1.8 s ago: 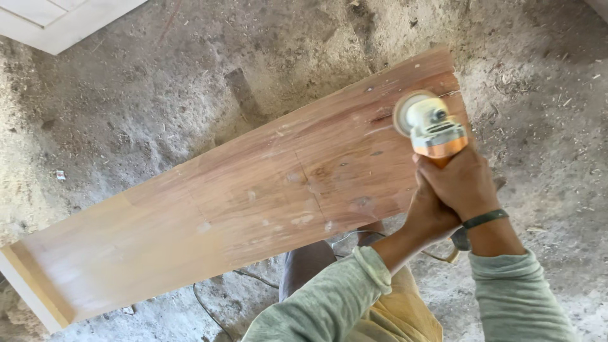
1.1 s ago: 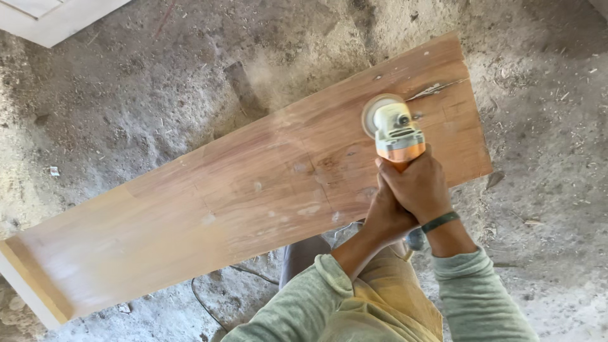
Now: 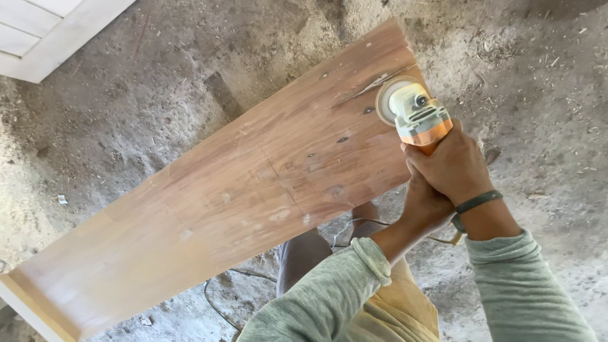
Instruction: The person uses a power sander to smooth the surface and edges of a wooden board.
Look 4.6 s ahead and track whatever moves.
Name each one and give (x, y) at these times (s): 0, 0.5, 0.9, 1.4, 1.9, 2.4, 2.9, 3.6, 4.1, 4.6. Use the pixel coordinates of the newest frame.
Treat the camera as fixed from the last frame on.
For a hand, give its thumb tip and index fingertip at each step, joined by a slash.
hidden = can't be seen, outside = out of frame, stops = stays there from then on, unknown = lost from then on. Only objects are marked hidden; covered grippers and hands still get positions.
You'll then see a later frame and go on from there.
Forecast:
orange and white power sander: (424, 125) (449, 134) (444, 114) (399, 145) (327, 192) (420, 161) (438, 176) (395, 163) (363, 175) (320, 193)
left hand: (478, 187)/(447, 149) (490, 199)/(452, 153) (476, 194)/(435, 155) (435, 212)/(398, 168) (393, 234)/(381, 215) (476, 223)/(458, 192) (481, 241)/(457, 200) (444, 220)/(421, 182) (406, 238)/(367, 194) (361, 252)/(325, 216)
right hand: (406, 148)/(438, 132) (426, 152)/(461, 139) (418, 136)/(446, 124) (377, 164)/(408, 152) (328, 217)/(349, 195) (403, 181)/(434, 164) (418, 194)/(449, 181) (378, 184)/(403, 173) (345, 196)/(375, 180) (301, 215)/(327, 195)

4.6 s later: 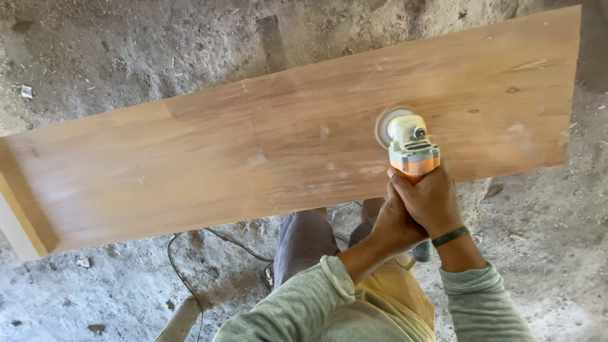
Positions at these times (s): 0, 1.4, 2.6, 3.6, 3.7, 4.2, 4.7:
orange and white power sander: (414, 156) (400, 148) (308, 135) (263, 137) (275, 133) (416, 95) (236, 119)
left hand: (444, 223)/(408, 181) (452, 211)/(422, 172) (354, 191)/(327, 161) (326, 173)/(303, 151) (341, 170)/(313, 147) (447, 174)/(411, 131) (293, 175)/(265, 148)
right hand: (391, 172)/(419, 160) (383, 168)/(412, 155) (292, 157)/(320, 141) (258, 161)/(283, 139) (268, 157)/(295, 135) (385, 114)/(402, 108) (224, 142)/(247, 123)

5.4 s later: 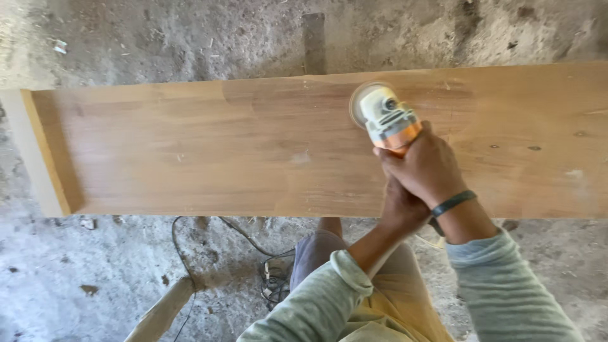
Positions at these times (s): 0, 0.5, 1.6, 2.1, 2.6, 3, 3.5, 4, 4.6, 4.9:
orange and white power sander: (395, 128) (514, 122) (552, 197) (484, 193) (403, 204) (479, 215) (570, 211) (592, 217) (540, 214) (522, 218)
left hand: (457, 199)/(410, 156) (556, 200)/(505, 155) (554, 274)/(527, 214) (503, 268)/(483, 216) (463, 266)/(441, 234) (520, 285)/(500, 257) (603, 280)/(591, 251) (604, 285)/(591, 238) (550, 284)/(544, 243) (531, 288)/(524, 247)
right hand: (375, 152)/(407, 138) (490, 141)/(521, 134) (522, 201)/(539, 199) (461, 204)/(484, 201) (397, 227)/(423, 214) (468, 236)/(495, 220) (551, 223)/(576, 220) (573, 223)/(591, 227) (523, 223)/(539, 223) (504, 226)/(522, 226)

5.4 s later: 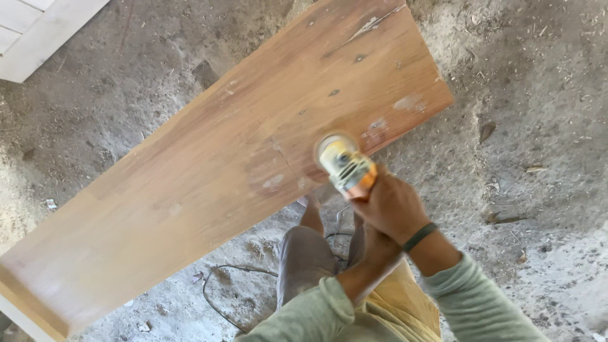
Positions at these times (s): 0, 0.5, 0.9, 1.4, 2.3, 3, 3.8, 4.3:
orange and white power sander: (352, 176) (454, 121) (443, 114) (348, 173) (337, 173) (430, 151) (281, 220) (228, 241)
left hand: (421, 220)/(408, 200) (506, 189)/(473, 152) (481, 189)/(440, 148) (389, 240)/(363, 195) (399, 225)/(389, 203) (465, 223)/(424, 178) (316, 283)/(289, 240) (270, 290)/(258, 259)
right hand: (351, 198)/(375, 175) (437, 144)/(467, 131) (420, 135)/(444, 124) (333, 194)/(360, 178) (329, 199)/(354, 175) (402, 171)/(432, 153) (262, 239)/(290, 218) (220, 262)/(239, 243)

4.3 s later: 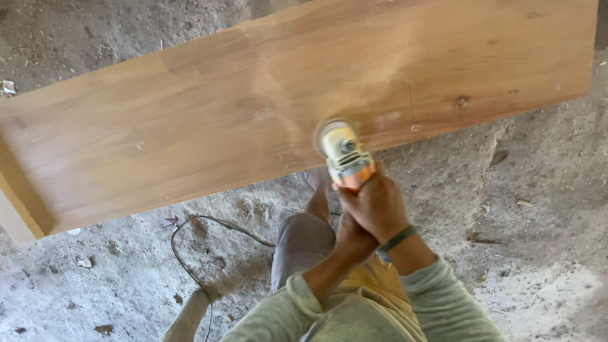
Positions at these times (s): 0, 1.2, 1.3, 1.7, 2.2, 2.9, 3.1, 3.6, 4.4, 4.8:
orange and white power sander: (351, 166) (477, 142) (491, 140) (531, 134) (434, 150) (307, 169) (272, 177) (261, 199) (468, 162) (477, 153)
left hand: (399, 224)/(382, 192) (534, 205)/(518, 180) (545, 204)/(527, 175) (545, 210)/(502, 168) (470, 217)/(438, 170) (346, 223)/(323, 193) (315, 226)/(298, 200) (315, 232)/(305, 215) (511, 232)/(485, 193) (499, 230)/(464, 182)
right hand: (336, 186)/(358, 172) (460, 165)/(492, 150) (471, 162)/(504, 148) (497, 147)/(519, 139) (412, 166)/(441, 155) (288, 189)/(312, 174) (258, 198)/(279, 183) (255, 223)/(269, 198) (447, 182)/(472, 169) (449, 169)/(467, 157)

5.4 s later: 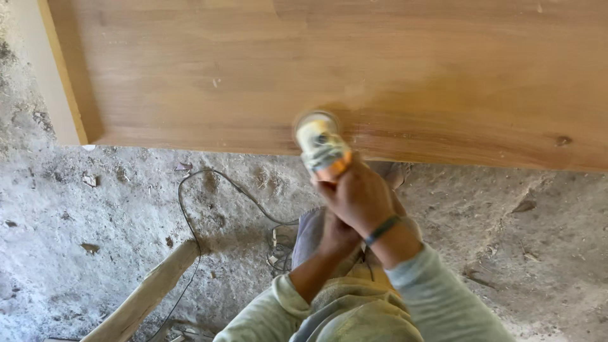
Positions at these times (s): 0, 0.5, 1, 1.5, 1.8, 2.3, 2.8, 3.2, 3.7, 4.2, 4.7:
orange and white power sander: (327, 158) (381, 140) (458, 116) (340, 115) (370, 119) (449, 109) (381, 105) (361, 148) (359, 192) (416, 208) (538, 212)
left hand: (388, 219)/(354, 180) (441, 208)/(399, 164) (491, 193)/(447, 141) (409, 179)/(366, 142) (430, 188)/(387, 150) (486, 184)/(442, 139) (428, 170)/(390, 128) (406, 208)/(373, 166) (407, 259)/(384, 217) (455, 278)/(438, 235) (546, 292)/(512, 232)
right hand: (317, 180)/(342, 166) (366, 162)/(396, 146) (428, 133)/(450, 120) (332, 139)/(360, 119) (352, 144)/(382, 127) (421, 128)/(445, 115) (361, 127)/(391, 113) (344, 169)/(375, 155) (344, 214)/(371, 202) (395, 226)/(424, 215) (510, 219)/(530, 214)

